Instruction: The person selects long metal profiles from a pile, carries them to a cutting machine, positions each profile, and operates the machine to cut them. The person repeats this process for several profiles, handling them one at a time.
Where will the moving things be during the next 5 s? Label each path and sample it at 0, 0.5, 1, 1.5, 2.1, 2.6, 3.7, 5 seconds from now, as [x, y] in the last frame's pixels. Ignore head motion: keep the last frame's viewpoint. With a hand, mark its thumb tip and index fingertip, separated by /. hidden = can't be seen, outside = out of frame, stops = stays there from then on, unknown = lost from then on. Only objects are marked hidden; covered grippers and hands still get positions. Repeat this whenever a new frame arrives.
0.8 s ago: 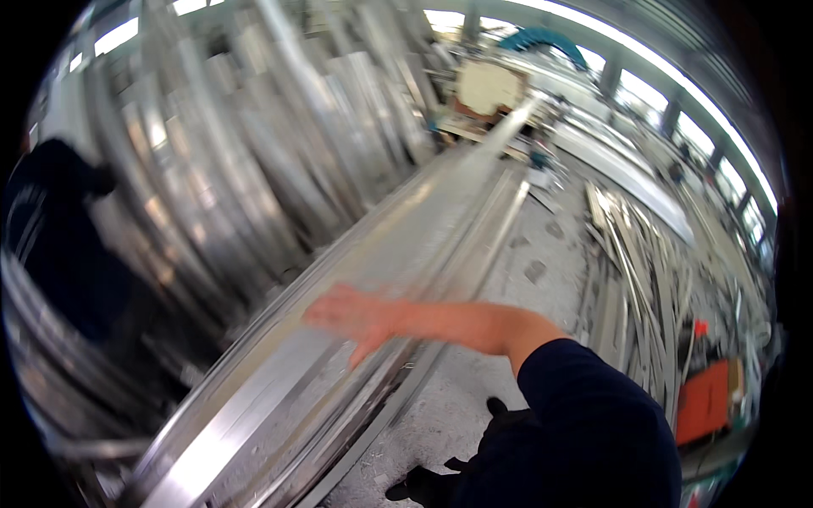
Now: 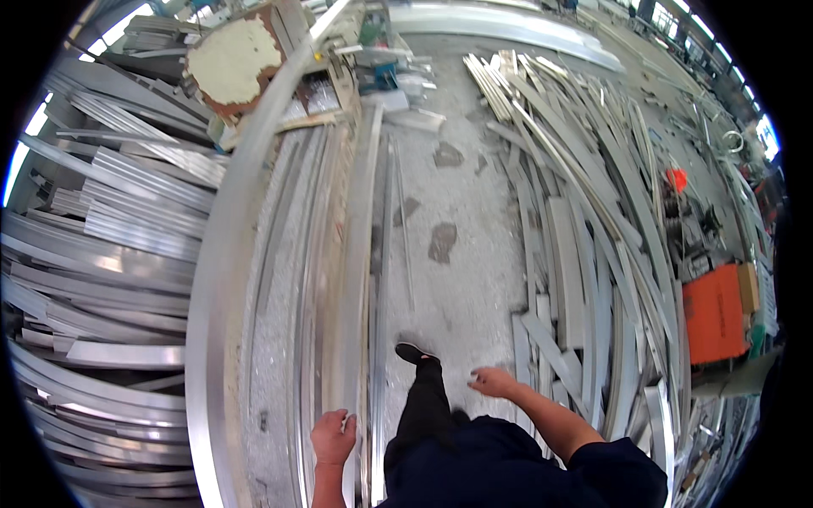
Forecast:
long silver aluminum profile: [213, 317] [240, 166] [274, 117] [283, 120] [288, 120] [290, 145] [291, 121] [289, 123]
left hand: [354, 417]/[347, 414] [263, 182]/[249, 171] [279, 128]/[245, 121] [275, 143]/[245, 131] stops
right hand: [470, 386]/[474, 374] [383, 187]/[391, 198] [304, 74]/[292, 89] [300, 76]/[284, 88] [303, 76]/[285, 91] unknown

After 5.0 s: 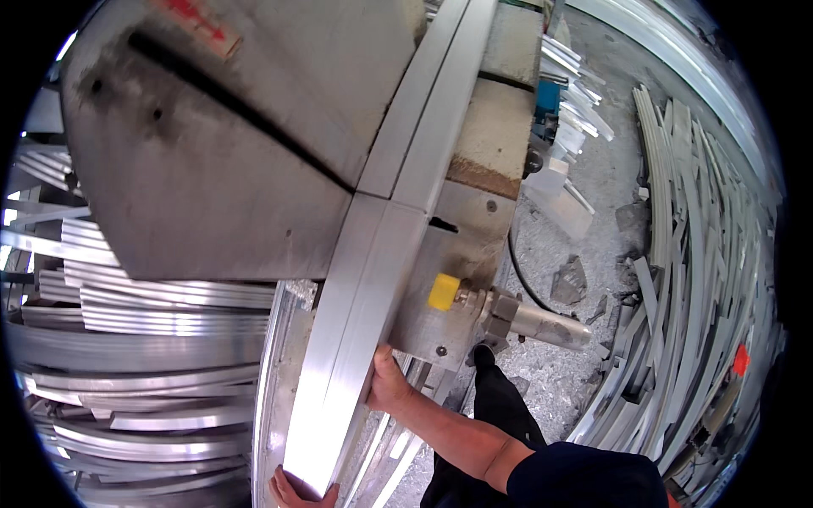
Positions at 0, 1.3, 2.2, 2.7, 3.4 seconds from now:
long silver aluminum profile: [346, 345] outside outside outside outside
left hand: [334, 488]/[278, 468] outside outside outside outside
right hand: [389, 341]/[336, 338] outside outside outside outside

